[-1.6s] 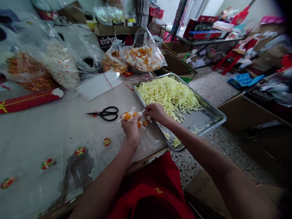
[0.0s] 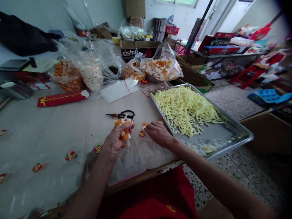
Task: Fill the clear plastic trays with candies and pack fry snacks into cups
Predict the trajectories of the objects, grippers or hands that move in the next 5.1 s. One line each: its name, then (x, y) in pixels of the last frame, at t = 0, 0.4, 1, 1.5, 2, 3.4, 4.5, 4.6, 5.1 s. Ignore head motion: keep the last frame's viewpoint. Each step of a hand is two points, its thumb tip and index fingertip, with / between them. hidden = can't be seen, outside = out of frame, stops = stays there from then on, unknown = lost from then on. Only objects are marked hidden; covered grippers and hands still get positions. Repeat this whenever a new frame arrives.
bunch of orange and white popsicle candies: (124, 128) (126, 124) (97, 130) (94, 130) (57, 141) (16, 187) outside outside outside
orange and white popsicle candy: hidden hidden hidden (100, 137) (99, 138) hidden (63, 157) (63, 157) hidden
orange and white popsicle candy: hidden hidden hidden hidden hidden (62, 152) (45, 157) (45, 157) hidden
left hand: (130, 126)/(126, 122) (132, 124)/(128, 121) (104, 124)/(97, 123) (101, 125)/(95, 124) (54, 137)/(57, 136) (18, 180)/(21, 177) outside/(5, 184) outside/(2, 186) outside
right hand: (148, 133)/(146, 135) (139, 138)/(131, 136) (129, 141)/(130, 144) (103, 139)/(109, 138) (100, 139)/(100, 137) (67, 158)/(65, 156) outside/(19, 181) outside/(11, 185) outside/(8, 171)

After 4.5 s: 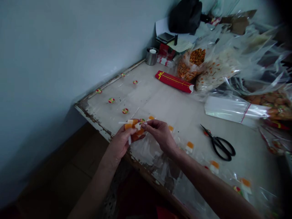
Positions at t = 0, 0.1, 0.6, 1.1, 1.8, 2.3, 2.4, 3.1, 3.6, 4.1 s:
bunch of orange and white popsicle candies: (133, 127) (133, 128) (113, 121) (119, 121) (109, 116) (104, 113) (103, 111) (86, 109) (103, 105) (104, 105)
orange and white popsicle candy: hidden hidden (140, 109) (137, 106) (130, 109) stops
orange and white popsicle candy: hidden hidden hidden hidden (119, 99) (118, 100) (117, 100) (110, 99) stops
orange and white popsicle candy: hidden hidden hidden hidden hidden hidden hidden hidden (109, 99) (132, 78)
left hand: (139, 129)/(139, 121) (136, 127)/(137, 121) (117, 118)/(118, 114) (123, 120)/(126, 119) (110, 112)/(112, 109) (107, 113)/(106, 106) (107, 112)/(105, 106) (94, 105)/(90, 102) (107, 104)/(103, 102) (108, 103)/(103, 98)
right hand: (143, 123)/(144, 126) (141, 121)/(143, 126) (136, 107)/(136, 110) (128, 110)/(128, 111) (123, 99)/(122, 101) (122, 101)/(118, 100) (114, 104)/(115, 103) (108, 90)/(110, 88) (108, 96)/(111, 97) (130, 74)/(130, 75)

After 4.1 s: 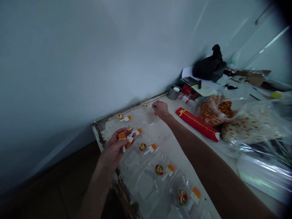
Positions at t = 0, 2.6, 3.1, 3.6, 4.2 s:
orange and white popsicle candy: (154, 109) hidden hidden hidden (202, 147)
left hand: (130, 139)/(126, 130) outside unknown

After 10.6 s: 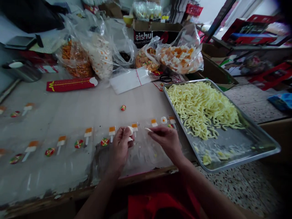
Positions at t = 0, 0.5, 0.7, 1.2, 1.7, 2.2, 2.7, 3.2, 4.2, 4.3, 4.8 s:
bunch of fried-egg candies: (129, 133) (119, 135) (117, 136) (117, 136) (104, 147) (93, 145) (71, 148) (67, 150) (56, 159) (46, 164) (42, 167)
fried-egg candy: (148, 130) (144, 124) (141, 125) (136, 127) (130, 130) (122, 134) stops
fried-egg candy: hidden hidden hidden hidden (122, 131) hidden hidden hidden hidden hidden (116, 135)
left hand: (130, 128)/(131, 135) (119, 128)/(120, 137) (118, 129)/(119, 137) (117, 129)/(119, 137) (104, 142)/(108, 149) (93, 144)/(98, 143) (69, 144)/(77, 146) (64, 149)/(72, 149) (54, 155)/(64, 152) (51, 160)/(56, 153) (35, 164)/(43, 156)
right hand: (147, 132)/(147, 131) (146, 127)/(142, 125) (143, 125)/(143, 126) (141, 128)/(143, 128) (124, 132)/(124, 132) (107, 136)/(107, 132) (87, 138)/(93, 137) (81, 133)/(91, 131) (67, 144)/(71, 139) (69, 138)/(73, 134) (50, 151)/(60, 148)

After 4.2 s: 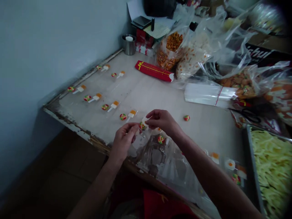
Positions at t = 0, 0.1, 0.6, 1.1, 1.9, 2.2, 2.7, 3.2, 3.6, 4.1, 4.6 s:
bunch of fried-egg candies: (135, 128) (128, 126) (125, 127) (104, 121) (96, 118) (78, 125) hidden hidden hidden hidden hidden
fried-egg candy: (146, 121) (145, 118) hidden hidden hidden hidden (135, 117) (135, 117) (135, 117) hidden hidden
fried-egg candy: hidden hidden hidden (124, 108) hidden hidden (139, 116) stops
fried-egg candy: hidden hidden hidden hidden (105, 109) (105, 99) (118, 109) stops
fried-egg candy: hidden hidden hidden hidden hidden hidden (93, 126) (88, 117) (88, 90) (107, 100) (107, 100)
left hand: (138, 126)/(139, 125) (134, 127)/(134, 122) (127, 124)/(126, 117) (110, 114)/(115, 118) (98, 114)/(100, 113) (52, 104)/(79, 101) (41, 114)/(76, 101) (81, 117)/(84, 117) (86, 89)/(86, 88) (89, 90)/(90, 94) (90, 92)/(90, 92)
right hand: (145, 122)/(146, 119) (145, 116)/(146, 115) (133, 118)/(136, 120) (125, 109)/(123, 112) (105, 109)/(105, 109) (107, 100)/(108, 102) (76, 128)/(84, 128) (85, 121)/(83, 121) (125, 128)/(125, 124) (145, 131)/(142, 126) (148, 132)/(146, 128)

